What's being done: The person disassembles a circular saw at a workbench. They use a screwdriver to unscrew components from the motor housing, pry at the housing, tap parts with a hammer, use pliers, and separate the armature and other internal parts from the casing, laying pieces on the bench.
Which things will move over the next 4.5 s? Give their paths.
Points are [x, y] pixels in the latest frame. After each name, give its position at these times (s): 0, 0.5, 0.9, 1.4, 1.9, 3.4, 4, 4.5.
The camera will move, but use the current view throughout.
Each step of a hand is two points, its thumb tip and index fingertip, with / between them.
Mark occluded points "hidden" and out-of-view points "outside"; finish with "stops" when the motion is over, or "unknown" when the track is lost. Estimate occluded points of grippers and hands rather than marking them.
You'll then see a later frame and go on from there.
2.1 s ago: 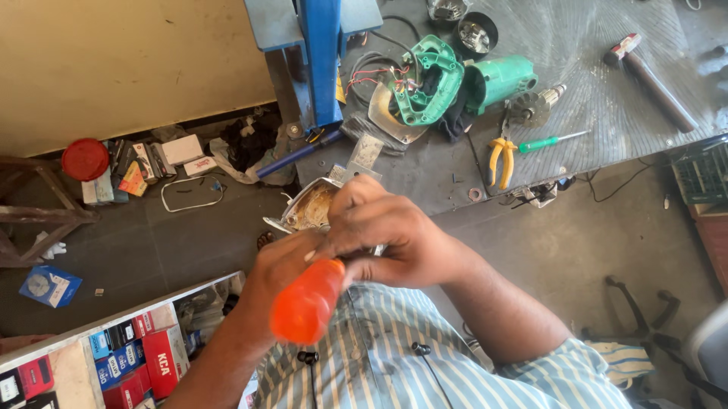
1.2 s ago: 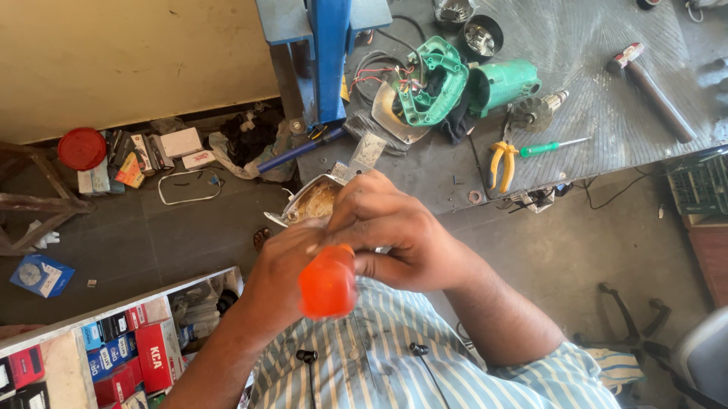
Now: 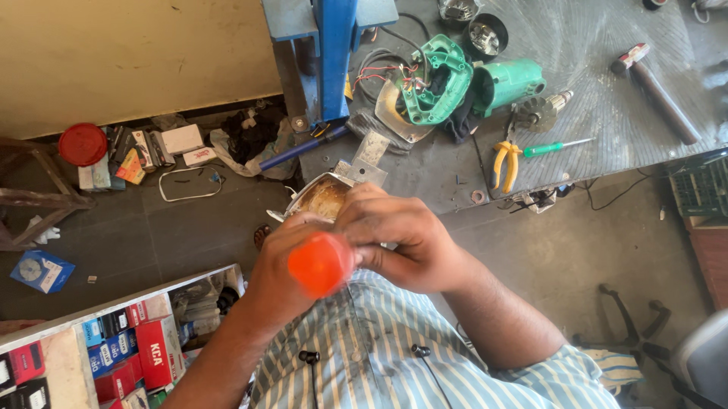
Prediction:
orange-handled screwdriver: [324, 261] [468, 191] [493, 198] [466, 201] [443, 205] [251, 184] [257, 196] [245, 240]
left hand: [357, 263]/[353, 248] [338, 262]/[348, 241] [347, 256]/[347, 243] [346, 253]/[344, 247] [348, 260]/[346, 243] [304, 237]/[297, 215] [289, 223]/[289, 214] [288, 241]/[288, 226]
right hand: [345, 272]/[333, 247] [432, 238]/[408, 211] [453, 240]/[426, 213] [430, 250]/[402, 220] [411, 247]/[390, 220] [280, 220]/[270, 205] [271, 225]/[261, 206] [259, 242]/[263, 225]

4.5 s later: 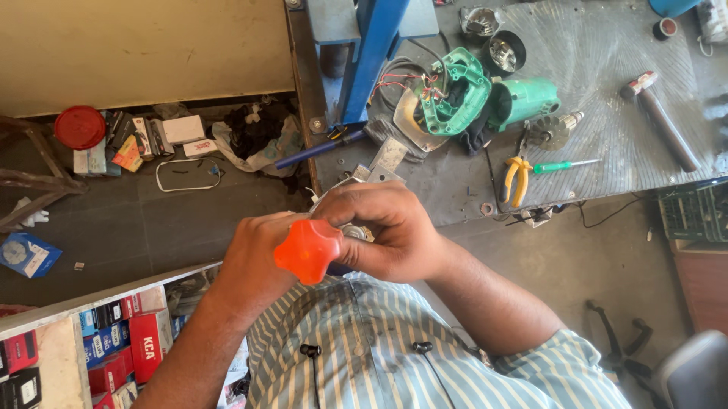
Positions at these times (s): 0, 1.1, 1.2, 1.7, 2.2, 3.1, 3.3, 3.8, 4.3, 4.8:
orange-handled screwdriver: [309, 250] [303, 249] [303, 269] [361, 287] [348, 268] [304, 238] [284, 259] [313, 246] [352, 226] [419, 179]
left hand: [329, 248]/[330, 233] [329, 243]/[319, 231] [332, 238]/[325, 223] [356, 249]/[357, 223] [359, 242]/[343, 233] [300, 232]/[305, 211] [301, 242]/[300, 219] [299, 231]/[301, 210] [306, 229]/[304, 217] [314, 226]/[322, 215]
right hand: [325, 254]/[325, 235] [301, 242]/[253, 274] [320, 254]/[283, 306] [414, 230]/[337, 290] [349, 263]/[366, 247] [294, 245]/[289, 224] [287, 251]/[285, 230] [304, 238]/[304, 223] [338, 225]/[322, 214] [422, 216]/[431, 207]

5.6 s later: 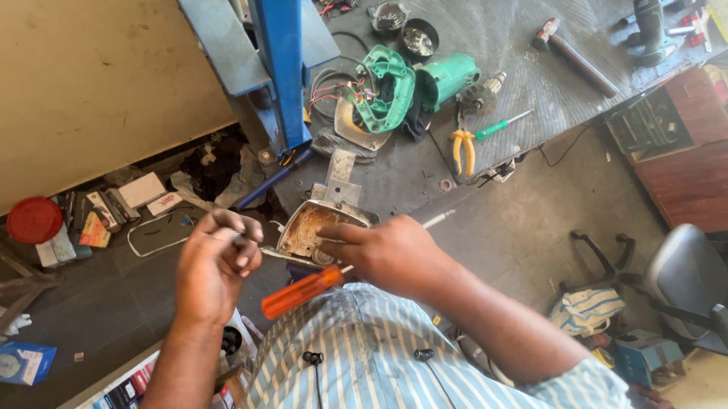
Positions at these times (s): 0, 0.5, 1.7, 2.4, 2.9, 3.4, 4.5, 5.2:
orange-handled screwdriver: [341, 272] [318, 265] [274, 293] [180, 305] [179, 284] [182, 284] [194, 273] [201, 264]
left hand: [233, 232]/[239, 229] [231, 253]/[242, 251] [254, 336]/[241, 325] [146, 338]/[107, 332] [125, 313]/[113, 283] [132, 308]/[117, 287] [154, 298]/[133, 279] [150, 254]/[141, 265]
right hand: [349, 267]/[325, 248] [335, 260]/[312, 250] [322, 254]/[324, 235] [314, 273]/[309, 242] [310, 274]/[307, 245] [309, 272]/[307, 242] stops

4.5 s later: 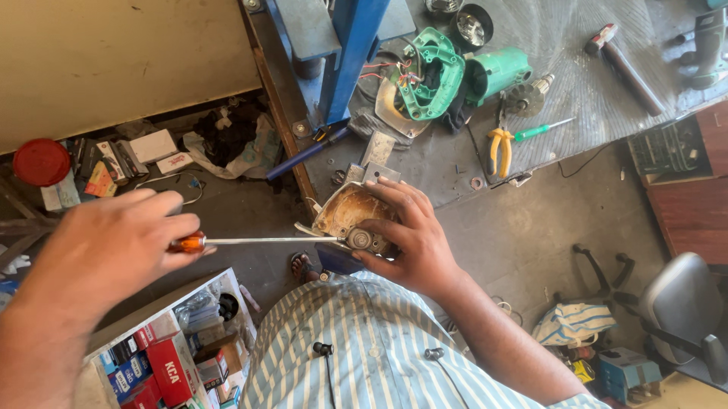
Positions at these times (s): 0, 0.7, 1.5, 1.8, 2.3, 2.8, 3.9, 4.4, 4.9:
orange-handled screwdriver: [233, 241] [243, 232] [244, 240] [244, 240] [244, 236] [244, 234] [209, 249] [272, 258] [270, 248]
left hand: [192, 261]/[172, 238] [194, 214]/[185, 225] [189, 234]/[180, 243] [182, 236]/[176, 242] [193, 220]/[183, 229] [197, 215]/[188, 227] [234, 263]/[212, 285] [267, 280]/[242, 289] [278, 280]/[267, 281]
right hand: [360, 255]/[364, 226] [358, 254]/[362, 221] [361, 260]/[366, 228] [361, 255]/[366, 226] [359, 247]/[367, 218] [364, 249]/[368, 200] [380, 255]/[386, 204] [364, 249]/[341, 194] [366, 251]/[352, 188]

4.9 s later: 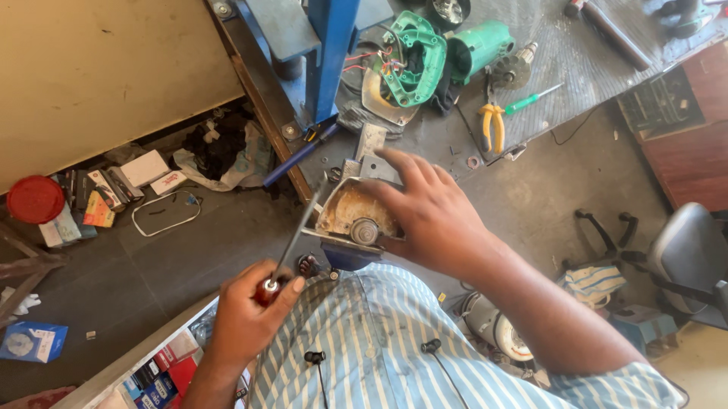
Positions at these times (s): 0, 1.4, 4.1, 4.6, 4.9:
orange-handled screwdriver: [287, 252] [439, 214] [310, 258] [274, 252] [279, 258]
beige plastic baffle insert: [353, 206] [456, 149] [412, 16] stops
left hand: [299, 282]/[289, 285] [494, 272]/[461, 269] [369, 292]/[346, 276] [296, 300]/[289, 277] [288, 305]/[280, 285]
right hand: [383, 243]/[361, 182] [492, 148]/[483, 126] unknown

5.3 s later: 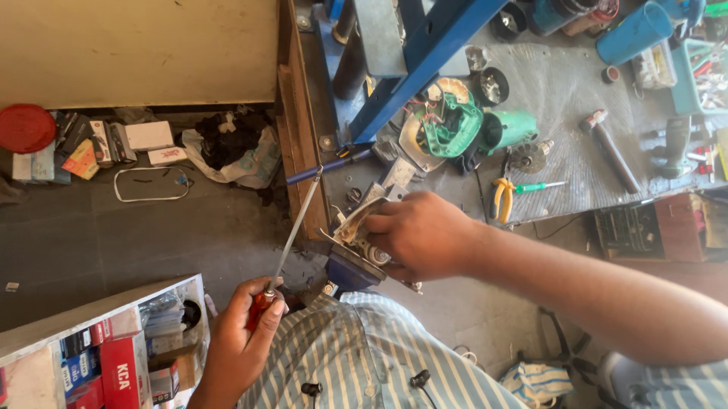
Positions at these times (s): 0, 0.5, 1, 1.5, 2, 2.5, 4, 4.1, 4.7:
orange-handled screwdriver: [284, 256] [289, 287] [269, 289] [285, 305] [289, 307] [288, 295] [405, 333] [410, 343] [309, 278]
steel vise handle: hidden hidden hidden hidden hidden hidden [386, 303] [392, 308] [325, 291]
left hand: [280, 305]/[275, 285] [264, 329]/[263, 296] [240, 337]/[241, 297] [253, 349]/[253, 310] [261, 356]/[260, 315] [266, 336]/[261, 309] [411, 320]/[418, 307] [415, 329]/[420, 312] [320, 272]/[315, 263]
right hand: [390, 270]/[381, 245] [396, 259]/[396, 240] [398, 237]/[397, 231] [398, 248]/[382, 238] [405, 251]/[390, 239] [410, 249]/[394, 240] [476, 230]/[457, 205] [478, 232]/[460, 205] [470, 303]/[486, 225]

